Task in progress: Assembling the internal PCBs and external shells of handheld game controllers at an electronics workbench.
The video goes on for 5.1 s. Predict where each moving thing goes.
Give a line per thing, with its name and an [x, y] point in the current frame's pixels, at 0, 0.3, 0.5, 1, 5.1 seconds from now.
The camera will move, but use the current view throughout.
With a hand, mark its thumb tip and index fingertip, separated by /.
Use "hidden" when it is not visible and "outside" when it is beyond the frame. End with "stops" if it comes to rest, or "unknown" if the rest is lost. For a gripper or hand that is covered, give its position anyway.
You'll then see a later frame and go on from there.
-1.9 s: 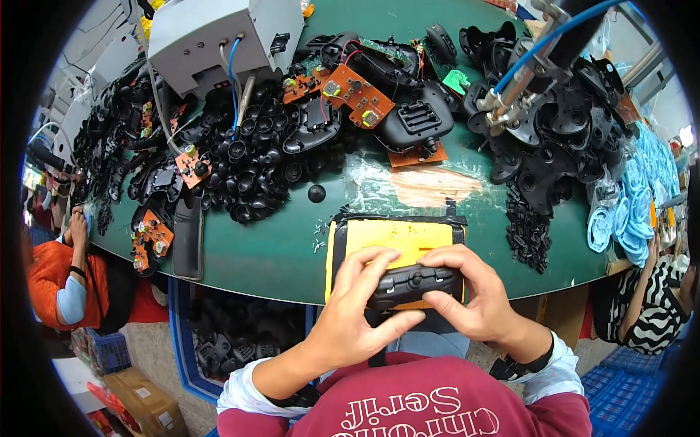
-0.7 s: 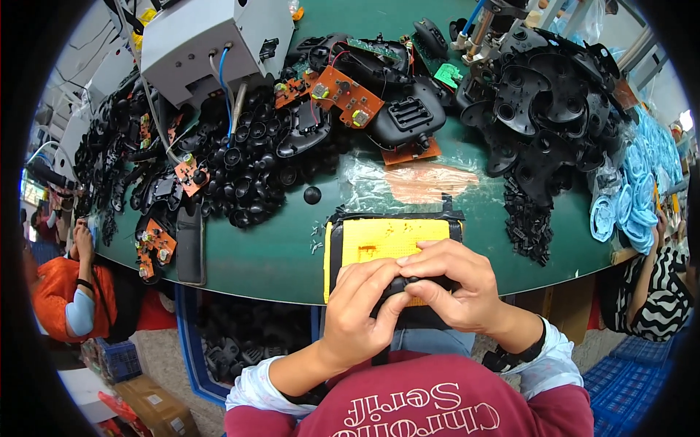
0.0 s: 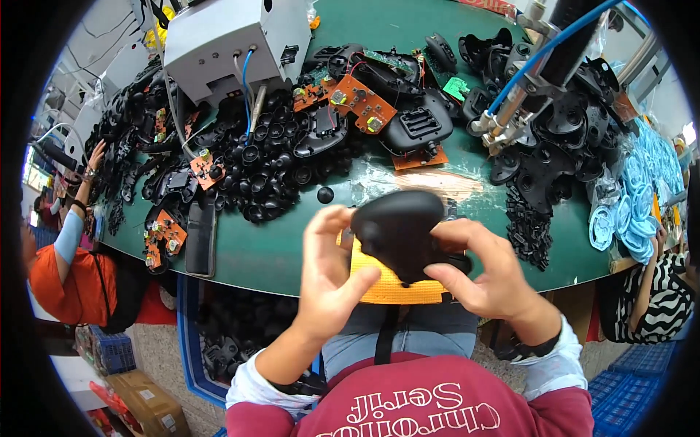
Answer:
black game controller: [402, 235] [399, 267] [398, 266] [416, 259] [400, 259]
powered screwdriver with blue hose: [544, 74] [544, 74] [544, 74] [544, 74] [362, 320]
left hand: [383, 265]/[357, 208] [380, 286]/[378, 255] [380, 284]/[373, 259] [405, 310]/[413, 282] [391, 303]/[391, 234]
right hand: [424, 278]/[429, 235] [423, 286]/[422, 254] [419, 283]/[420, 256] [461, 286]/[460, 257] unknown

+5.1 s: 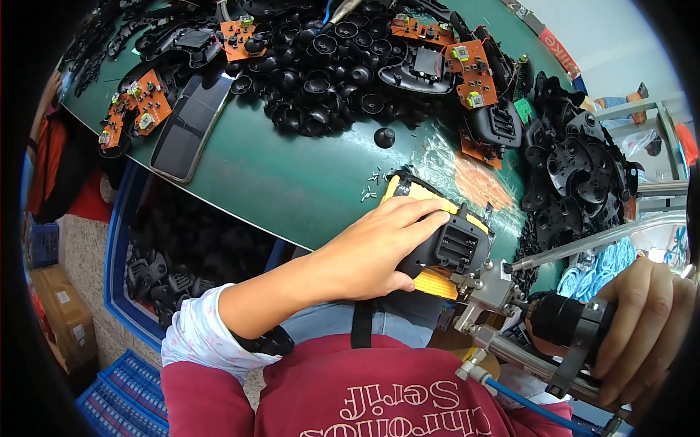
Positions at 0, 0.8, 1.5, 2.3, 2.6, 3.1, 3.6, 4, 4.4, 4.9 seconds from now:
black game controller: [446, 245] [477, 250] [469, 245] hidden hidden hidden hidden hidden hidden hidden
powered screwdriver with blue hose: [569, 328] [674, 253] [656, 152] stops
orange circuit board: [471, 73] [471, 73] [471, 73] [471, 73] [479, 50] [383, 158] [457, 223] [454, 255] [445, 233] [438, 235]
black controller back shell: [494, 68] [494, 68] [494, 68] [494, 68] [431, 48] [427, 270] [452, 271] [459, 276] [460, 265] [460, 265]
small black plastic piece: hidden hidden hidden hidden hidden hidden hidden hidden [519, 262] [502, 258]
left hand: [410, 285]/[453, 216] [447, 258]/[464, 225] [452, 270]/[465, 224] [335, 259]/[339, 204] [354, 224]/[354, 208] [337, 82]/[415, 128] [476, 245]/[472, 202] [459, 253]/[460, 241] [443, 205]/[446, 213] [440, 239]/[434, 218]

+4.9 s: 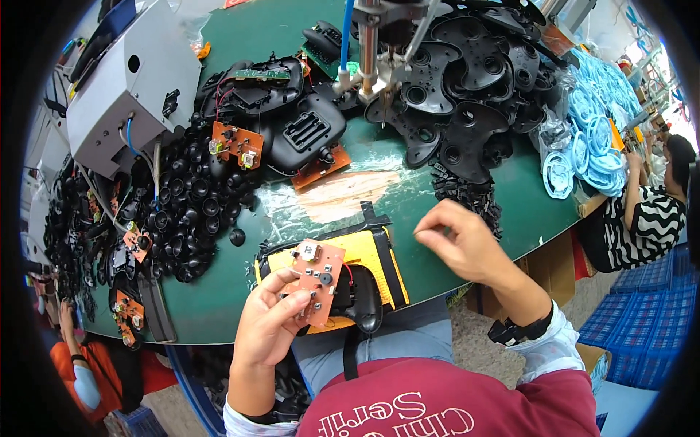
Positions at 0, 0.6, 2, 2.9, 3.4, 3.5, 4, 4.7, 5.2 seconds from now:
orange circuit board: [314, 282] [320, 285] [329, 272] [344, 250] [360, 251] [357, 254] [343, 273] stops
black controller back shell: [348, 295] [348, 295] [348, 295] [348, 295] [350, 286] [350, 287] [346, 281] stops
small black plastic piece: [419, 236] [385, 253] hidden hidden hidden hidden hidden hidden hidden
left hand: [302, 292]/[304, 270] [320, 293]/[317, 270] [329, 290]/[327, 252] [334, 322]/[317, 264] [350, 322]/[322, 298] [349, 323]/[321, 300] [345, 322]/[324, 299] [310, 312]/[307, 306] [342, 320]/[339, 292]
right hand: [422, 236]/[423, 232] [392, 253]/[390, 247] [353, 300]/[317, 230] [363, 233]/[358, 204] [383, 237]/[382, 209] [380, 241]/[379, 214] [367, 265]/[363, 245] [375, 266]/[370, 247] [371, 273]/[361, 264]

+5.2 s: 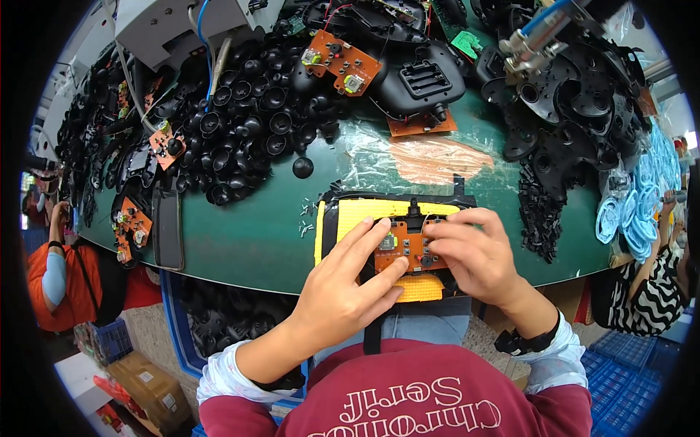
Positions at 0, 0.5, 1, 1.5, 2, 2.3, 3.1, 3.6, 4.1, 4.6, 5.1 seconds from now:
black thumbstick cap: [302, 167] [302, 167] [413, 191] [445, 238] [444, 238] [444, 238] [448, 241] stops
black thumbstick cap: hidden hidden hidden [343, 229] [387, 243] stops
black controller front shell: hidden hidden hidden hidden hidden hidden [567, 148] [542, 134] [429, 210] [430, 253] [418, 249]
left hand: [392, 293]/[405, 263] [279, 213]/[278, 203] [280, 155]/[275, 151] [348, 242]/[351, 211] [387, 257]/[387, 235] [384, 257]/[391, 233] [374, 261]/[378, 221] [369, 277]/[374, 253] [372, 201]/[383, 180] [388, 254]/[376, 209] [401, 275]/[375, 212]
right hand: [440, 251]/[441, 240] [356, 197]/[340, 185] [429, 198]/[420, 184] [456, 250]/[454, 237] [455, 251]/[456, 237] [453, 252]/[455, 235] [503, 183]/[512, 172] [565, 137]/[550, 126] [505, 227]/[501, 175] [455, 274]/[464, 210] [434, 277]/[440, 223]

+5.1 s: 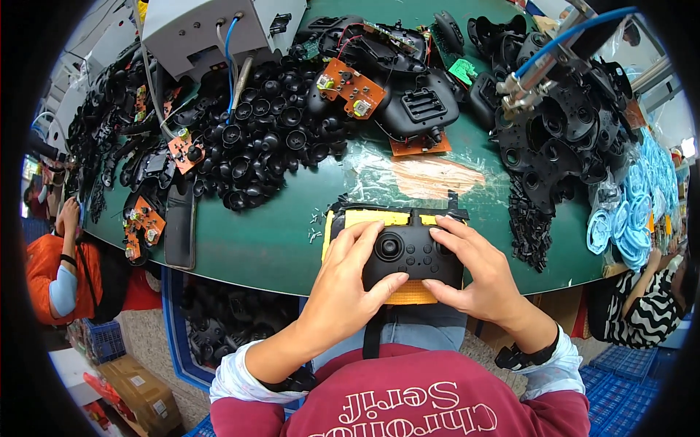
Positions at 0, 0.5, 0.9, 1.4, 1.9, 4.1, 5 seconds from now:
black controller back shell: [416, 264] [416, 264] [416, 263] [418, 274] [423, 286] [408, 269] [412, 249]
black thumbstick cap: [443, 245] [443, 245] [442, 247] [450, 265] hidden hidden hidden
black thumbstick cap: [388, 247] [388, 247] [388, 248] [392, 269] hidden hidden hidden
black controller front shell: [416, 253] [415, 253] [415, 254] [418, 264] [421, 298] [406, 281] hidden
left hand: [401, 279]/[378, 222] [400, 279]/[382, 226] [397, 281]/[381, 228] [398, 289]/[384, 231] [415, 317]/[409, 270] [396, 289]/[374, 234] [370, 294]/[384, 277]
right hand: [431, 282]/[436, 231] [430, 282]/[436, 230] [427, 282]/[435, 231] [428, 289]/[435, 228] [428, 304]/[435, 272] [431, 284]/[419, 248] [442, 297]/[440, 275]

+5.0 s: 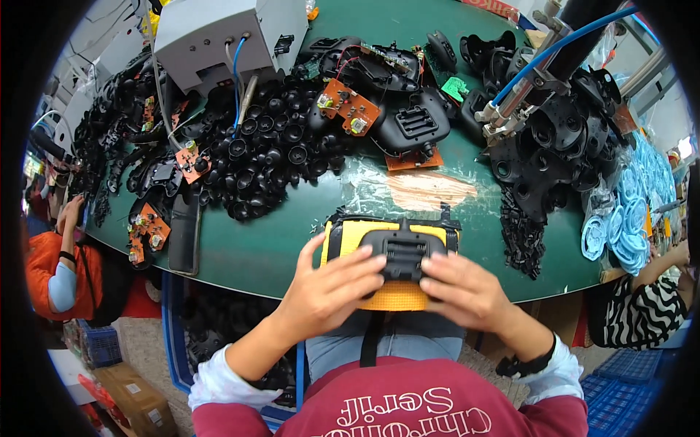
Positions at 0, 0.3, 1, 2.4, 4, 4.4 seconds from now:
powered screwdriver with blue hose: [547, 68] [547, 68] [541, 309] [507, 233] [472, 329] [385, 315]
left hand: [364, 301]/[376, 285] [401, 303]/[419, 270] [385, 287]/[425, 267] [400, 294]/[417, 261] [378, 306]/[385, 237] [376, 307]/[384, 238]
right hand: [434, 304]/[431, 282] [564, 76]/[571, 50] [618, 350]/[634, 344] [611, 223]/[617, 225] unknown

